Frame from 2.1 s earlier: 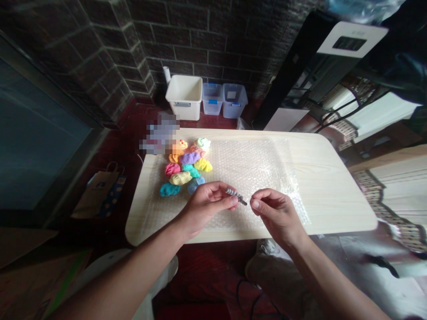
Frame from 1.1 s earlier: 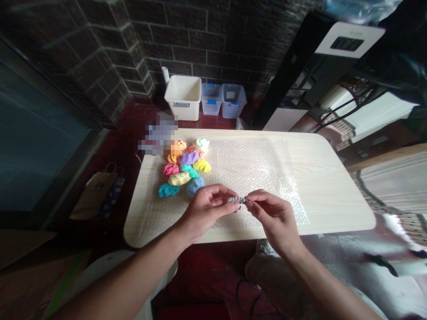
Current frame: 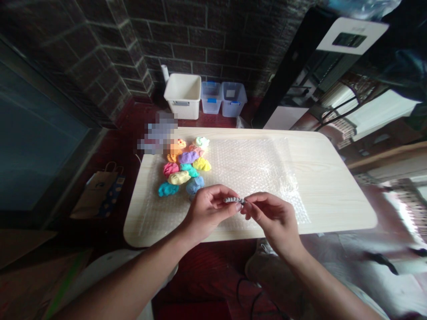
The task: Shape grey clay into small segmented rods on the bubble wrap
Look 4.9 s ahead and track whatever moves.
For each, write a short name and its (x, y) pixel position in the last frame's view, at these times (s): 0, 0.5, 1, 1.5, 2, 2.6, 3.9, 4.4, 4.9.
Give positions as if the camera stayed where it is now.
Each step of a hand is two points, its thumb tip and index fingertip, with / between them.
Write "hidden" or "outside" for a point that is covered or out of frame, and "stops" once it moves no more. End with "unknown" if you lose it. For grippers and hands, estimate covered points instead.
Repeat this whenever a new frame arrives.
black and grey striped clay rod: (234, 201) (237, 198) (240, 193) (242, 192) (239, 197) (232, 202) (236, 204) (242, 205) (243, 203)
left hand: (244, 207)/(238, 200) (240, 199)/(237, 196) (233, 190)/(234, 189) (219, 192)/(222, 187) (225, 203)/(227, 192) (240, 207)/(240, 206) (244, 208)/(242, 208) (240, 210)/(243, 205) (239, 206)/(242, 201)
right hand: (246, 206)/(245, 203) (246, 206)/(246, 202) (249, 200)/(249, 197) (249, 194)/(249, 195) (246, 198)/(246, 200) (244, 207)/(242, 208) (243, 214)/(242, 205) (244, 211)/(245, 204) (246, 210)/(246, 200)

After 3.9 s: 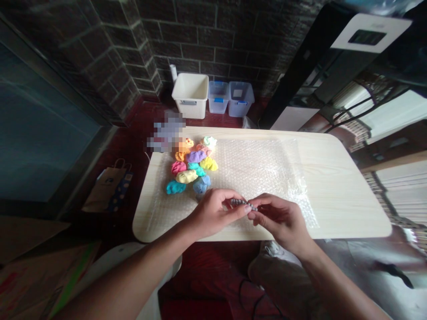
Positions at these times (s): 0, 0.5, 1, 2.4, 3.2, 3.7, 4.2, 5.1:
black and grey striped clay rod: (243, 204) (249, 206) (250, 204) (252, 208) (251, 209) (250, 208) (249, 209) (245, 200)
left hand: (251, 209)/(249, 210) (247, 211)/(250, 206) (246, 207)/(249, 202) (244, 210)/(250, 204) (246, 213)/(248, 206) (247, 211)/(248, 205) (244, 210)/(248, 206) (223, 200)/(231, 198)
right hand: (250, 215)/(249, 207) (252, 212)/(253, 205) (254, 212)/(253, 202) (253, 213)/(253, 207) (253, 213)/(252, 210) (253, 218)/(252, 207) (253, 219)/(251, 205) (251, 203)/(250, 199)

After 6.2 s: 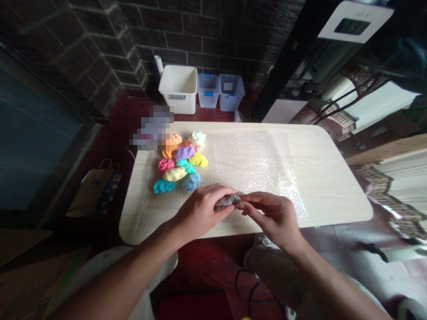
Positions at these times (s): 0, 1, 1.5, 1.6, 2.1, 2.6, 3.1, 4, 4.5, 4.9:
grey clay lump: (228, 201) (230, 202) (223, 201) (223, 202) (225, 204) (222, 204) (222, 205) (211, 199) (206, 197) (206, 197)
left hand: (232, 205)/(238, 197) (233, 206)/(242, 198) (233, 203)/(238, 201) (232, 203)/(238, 204) (230, 207)/(240, 203) (233, 208)/(239, 207) (233, 209)/(235, 215) (228, 198)/(226, 191) (153, 117)/(150, 116) (159, 113)/(150, 112)
right hand: (240, 207)/(238, 200) (238, 207)/(236, 204) (242, 208)/(231, 199) (242, 210)/(230, 201) (242, 209)/(234, 209) (242, 211)/(230, 202) (251, 204)/(248, 204) (248, 194)/(251, 198) (254, 186)/(250, 186) (252, 192)/(254, 196)

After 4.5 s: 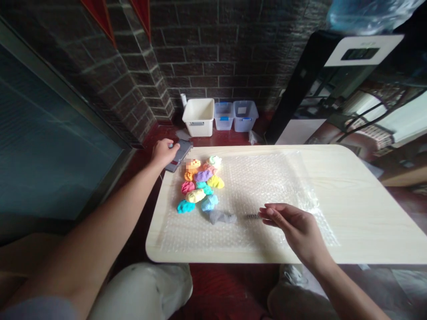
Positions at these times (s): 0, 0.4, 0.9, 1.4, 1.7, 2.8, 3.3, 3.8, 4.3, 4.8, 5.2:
black and grey striped clay rod: (254, 217) (254, 217) (254, 217) (262, 222) (269, 227) (234, 210) (230, 202) stops
left hand: (178, 145)/(176, 144) (183, 141)/(176, 140) (238, 189)/(240, 192) (257, 221)/(261, 221) (266, 229)/(272, 227) (241, 215)/(246, 212) (235, 204)/(238, 202) (237, 205)/(240, 203) (236, 206)/(238, 203) stops
right hand: (268, 210)/(265, 210) (266, 216)/(270, 221) (292, 203)/(291, 205) (326, 206)/(313, 218) (321, 218)/(301, 211) (264, 220)/(265, 214) (270, 225)/(279, 219) (296, 229)/(297, 231) (288, 220)/(289, 227) (279, 219)/(278, 226) (271, 211)/(266, 203)

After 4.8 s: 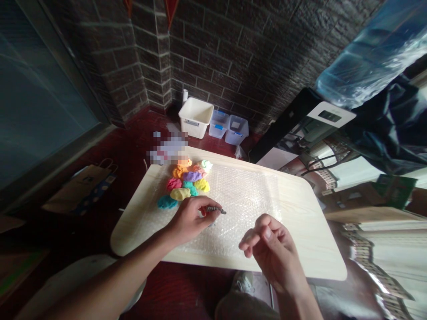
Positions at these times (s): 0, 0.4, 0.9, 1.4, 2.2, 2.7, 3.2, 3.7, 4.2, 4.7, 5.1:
black and grey striped clay rod: (216, 210) (216, 210) (216, 214) (212, 204) (214, 204) (215, 207) (221, 219) (219, 216) (220, 216) (222, 218) (222, 219)
left hand: (220, 212)/(222, 211) (222, 214)/(223, 211) (224, 220)/(222, 213) (222, 215)/(218, 210) (222, 215)/(219, 211) (224, 218)/(220, 213) (230, 231)/(227, 223) (230, 229)/(225, 220) (230, 227)/(225, 219) (232, 232)/(227, 220) (231, 231)/(228, 219)
right hand: (261, 228)/(259, 234) (254, 221)/(250, 214) (238, 227)/(238, 222) (252, 218)/(247, 218) (268, 231)/(257, 237) (250, 228)/(249, 222) (233, 226)/(234, 227) (233, 226)/(231, 229) (231, 226)/(232, 222) (232, 229)/(232, 223) (231, 230)/(232, 224)

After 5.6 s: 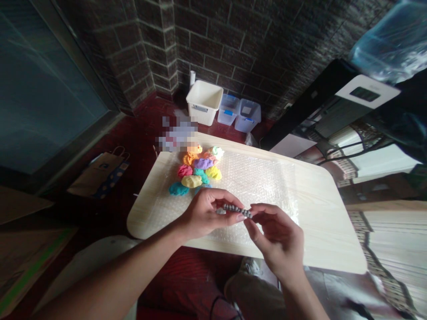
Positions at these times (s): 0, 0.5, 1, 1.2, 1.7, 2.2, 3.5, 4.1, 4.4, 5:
black and grey striped clay rod: (238, 210) (237, 209) (237, 209) (237, 209) (254, 200) (243, 211) stops
grey clay lump: hidden hidden hidden hidden (215, 205) (225, 211) (231, 217) stops
left hand: (246, 220)/(244, 210) (245, 219)/(243, 209) (245, 218)/(242, 209) (245, 219)/(242, 209) (223, 201)/(228, 199) (225, 214)/(231, 212) (237, 221)/(245, 214) (235, 219)/(243, 211) stops
right hand: (247, 222)/(251, 211) (251, 217)/(251, 212) (249, 219)/(251, 214) (247, 222)/(249, 212) (261, 203)/(262, 202) (252, 213)/(250, 211) (244, 222)/(241, 220) (244, 221)/(242, 222) (249, 215)/(244, 222) (241, 220)/(239, 217)

